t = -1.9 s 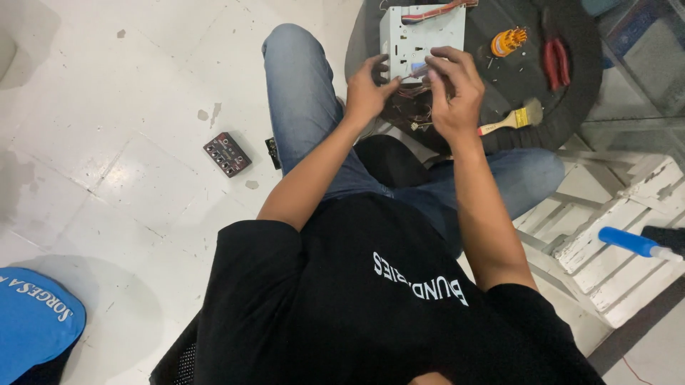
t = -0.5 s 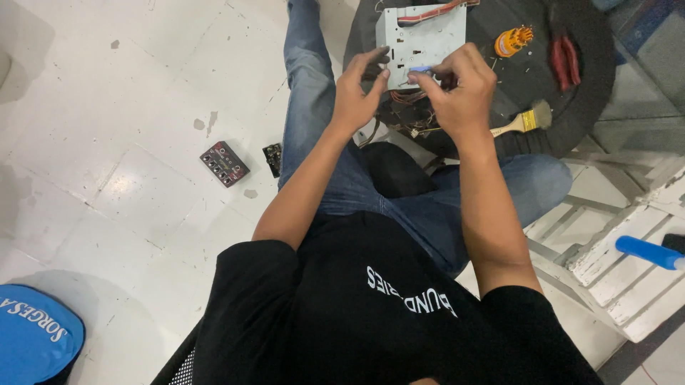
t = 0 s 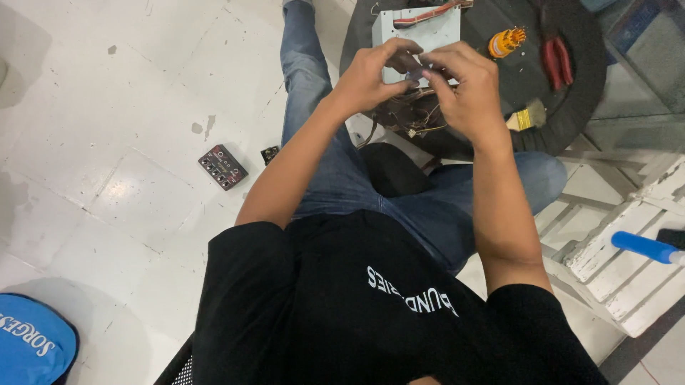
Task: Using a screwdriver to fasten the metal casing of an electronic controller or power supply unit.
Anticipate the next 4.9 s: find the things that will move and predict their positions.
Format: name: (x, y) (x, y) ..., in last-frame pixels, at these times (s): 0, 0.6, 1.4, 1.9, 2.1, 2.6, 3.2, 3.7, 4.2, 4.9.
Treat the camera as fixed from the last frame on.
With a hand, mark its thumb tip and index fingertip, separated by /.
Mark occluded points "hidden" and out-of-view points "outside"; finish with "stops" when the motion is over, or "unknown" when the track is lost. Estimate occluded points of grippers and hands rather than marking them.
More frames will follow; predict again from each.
screwdriver with translucent purple and red handle: (420, 73) (422, 73) (422, 76) (424, 70) (418, 75) (427, 77) (421, 76) (422, 70) (419, 72) (442, 63)
left hand: (408, 89)/(415, 50) (409, 98)/(421, 42) (414, 87)/(421, 48) (405, 86)/(412, 44) (390, 93)/(385, 44) (389, 96)/(379, 61) (387, 96)/(377, 61) (387, 94)/(377, 63) (387, 95)/(376, 63) (385, 80)/(374, 64)
right hand: (425, 76)/(422, 61) (415, 77)/(426, 70) (418, 79)/(414, 67) (416, 76)/(417, 61) (419, 84)/(412, 64) (412, 76)/(437, 84) (418, 86)/(416, 71) (403, 69)/(424, 74) (421, 73)/(423, 68) (435, 69)/(448, 48)

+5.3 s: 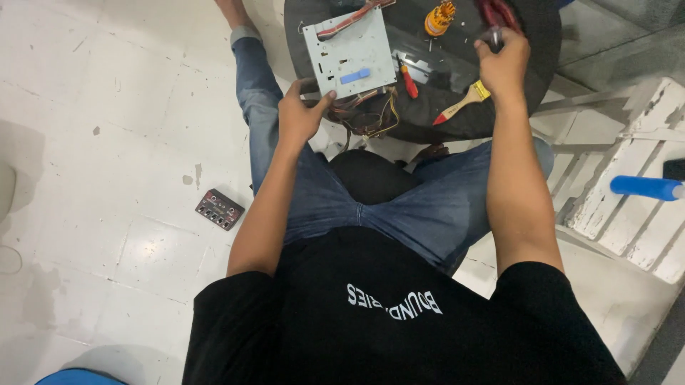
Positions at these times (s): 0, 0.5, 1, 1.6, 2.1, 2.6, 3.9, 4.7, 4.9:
screwdriver with translucent purple and red handle: (496, 38) (449, 38) (451, 37) (395, 120) (387, 123) (405, 105) (401, 110) (405, 106) (395, 93)
left hand: (332, 96)/(310, 85) (335, 95)/(314, 84) (338, 95)/(318, 83) (375, 133)/(375, 128) (368, 132)/(372, 128) (354, 129)/(360, 125) (354, 129)/(361, 126) (361, 123)/(357, 113) (355, 110)/(353, 102)
right hand: (480, 44)/(485, 43) (445, 47)/(450, 38) (451, 45)/(456, 37) (378, 126)/(376, 120) (373, 134)/(372, 129) (433, 93)/(420, 88) (406, 111)/(418, 91) (401, 108)/(414, 94) (398, 98)/(407, 78)

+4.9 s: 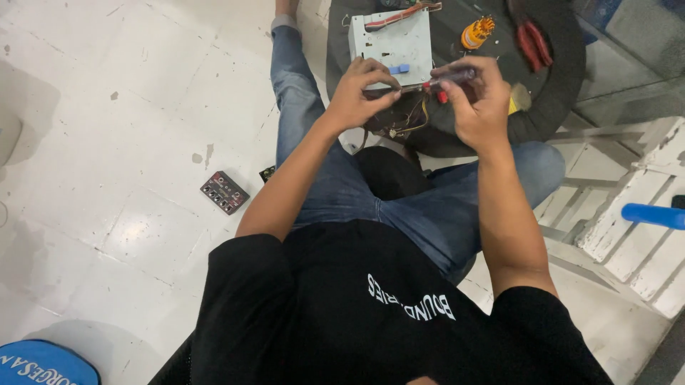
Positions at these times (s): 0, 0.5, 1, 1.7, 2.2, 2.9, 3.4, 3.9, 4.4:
screwdriver with translucent purple and red handle: (443, 79) (421, 58) (424, 58) (423, 59) (420, 56) (394, 62) (402, 56) (414, 56) (412, 55)
left hand: (396, 97)/(395, 89) (391, 77)/(391, 72) (381, 83)/(391, 69) (385, 80)/(391, 68) (384, 82)/(390, 70) (382, 80)/(384, 71) (395, 81)/(393, 70) stops
right hand: (444, 85)/(458, 65) (418, 65)/(422, 47) (420, 63)/(425, 48) (418, 66)/(424, 50) (414, 63)/(418, 47) (393, 72)/(382, 54) (398, 67)/(391, 41) (407, 63)/(404, 40) (406, 62)/(404, 40)

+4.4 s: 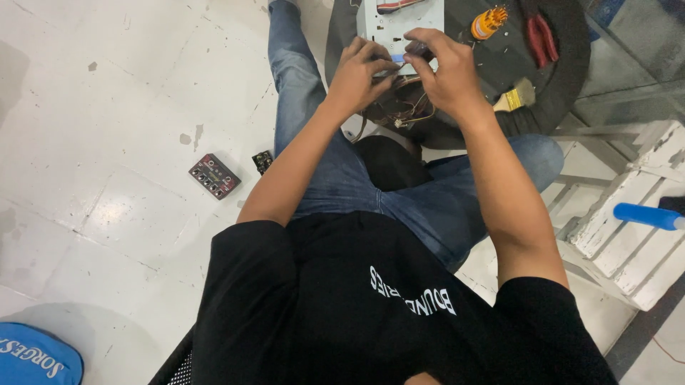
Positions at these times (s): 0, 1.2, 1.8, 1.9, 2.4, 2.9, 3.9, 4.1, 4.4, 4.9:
screwdriver with translucent purple and red handle: (415, 51) (420, 60) (421, 74) (421, 75) (421, 66) (410, 59) (419, 57) (418, 56) (421, 58) (423, 70)
right hand: (409, 58)/(409, 35) (423, 59)/(416, 41) (422, 84)/(418, 59) (423, 86)/(420, 62) (417, 69)/(418, 48) (410, 67)/(402, 41) (427, 59)/(427, 41) (421, 57)/(421, 43) (418, 62)/(421, 44) (413, 69)/(427, 64)

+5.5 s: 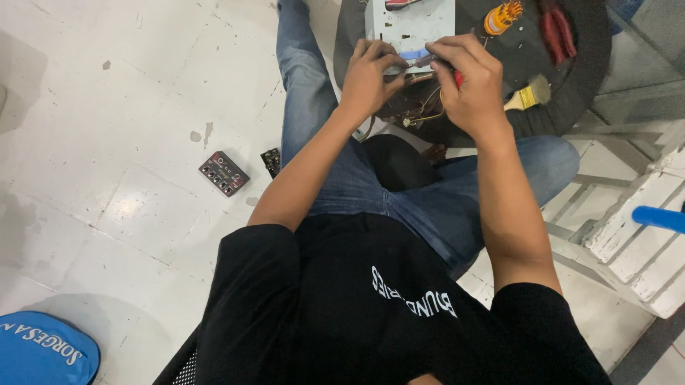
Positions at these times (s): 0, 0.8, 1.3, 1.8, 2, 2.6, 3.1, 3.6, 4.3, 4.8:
screwdriver with translucent purple and red handle: (427, 60) (423, 61) (425, 60) (437, 63) (438, 64) (432, 66) (423, 70) (426, 66) (430, 63) (431, 79)
right hand: (436, 66)/(429, 45) (434, 66)/(427, 49) (419, 60)/(427, 50) (440, 62)/(448, 53) (441, 63)/(449, 54) (436, 70)/(435, 56) (440, 77)/(426, 72) (435, 70)/(427, 60) (443, 67)/(435, 50) (439, 85)/(427, 73)

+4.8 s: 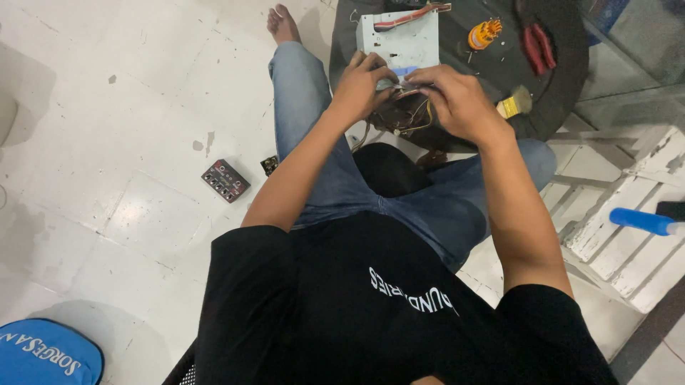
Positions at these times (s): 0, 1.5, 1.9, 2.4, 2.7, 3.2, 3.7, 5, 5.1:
screwdriver with translucent purple and red handle: (417, 87) (434, 92) (435, 84) (443, 77) (452, 77) (450, 87) (428, 102) (417, 81) (417, 81)
left hand: (389, 91)/(392, 81) (400, 61)/(392, 46) (403, 44)/(404, 32) (406, 50)/(412, 41) (414, 49)/(422, 40) (412, 65)/(419, 63) (398, 95)/(402, 99) (383, 80)/(383, 69) (385, 80)/(383, 72)
right hand: (426, 92)/(413, 81) (448, 105)/(454, 102) (443, 94)/(442, 79) (448, 86)/(449, 72) (457, 89)/(457, 76) (449, 95)/(455, 85) (422, 105)/(427, 95) (412, 87)/(411, 74) (411, 86)/(411, 75)

